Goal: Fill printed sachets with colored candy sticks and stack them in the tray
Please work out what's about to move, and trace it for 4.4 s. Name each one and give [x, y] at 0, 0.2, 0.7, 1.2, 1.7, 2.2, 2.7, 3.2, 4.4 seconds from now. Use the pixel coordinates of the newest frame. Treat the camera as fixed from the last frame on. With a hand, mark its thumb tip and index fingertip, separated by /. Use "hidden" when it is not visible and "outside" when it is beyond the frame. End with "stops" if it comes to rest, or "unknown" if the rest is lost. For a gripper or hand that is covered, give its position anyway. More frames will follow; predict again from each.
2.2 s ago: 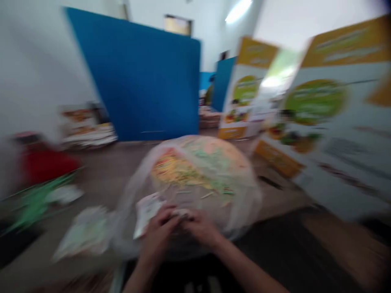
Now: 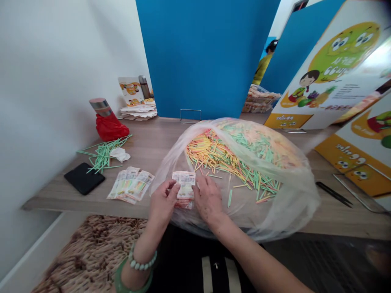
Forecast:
printed sachet: [184, 184] [184, 185] [190, 180] [229, 214] [224, 218] [217, 210] [220, 211] [220, 211] [221, 189]
printed sachet: hidden hidden [187, 190] [210, 188] [210, 188] [210, 188] [210, 188] [210, 188] hidden
left hand: [180, 184]/[179, 182] [177, 193]/[180, 186] [185, 187]/[181, 180] [224, 215]/[222, 222] [217, 216]/[218, 223] [211, 210]/[215, 216] [209, 214]/[213, 218] [208, 215]/[211, 218] [226, 190]/[226, 182]
right hand: [195, 185]/[194, 184] [191, 186]/[197, 181] [200, 184]/[193, 186] [248, 199]/[236, 197] [231, 180]/[231, 184] [211, 174]/[209, 174] [199, 163]/[202, 161] [208, 159]/[208, 157] [214, 191]/[211, 194]

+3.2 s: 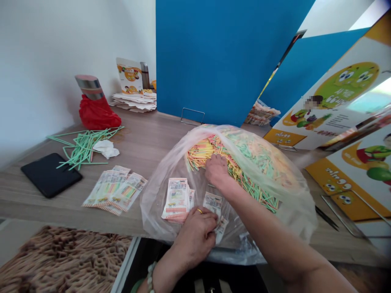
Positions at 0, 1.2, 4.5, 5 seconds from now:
printed sachet: [220, 228] [227, 204] hidden hidden
left hand: [209, 234]/[213, 239] [234, 209]/[233, 198] unknown
right hand: [210, 167]/[209, 165] [218, 206]/[214, 210] unknown

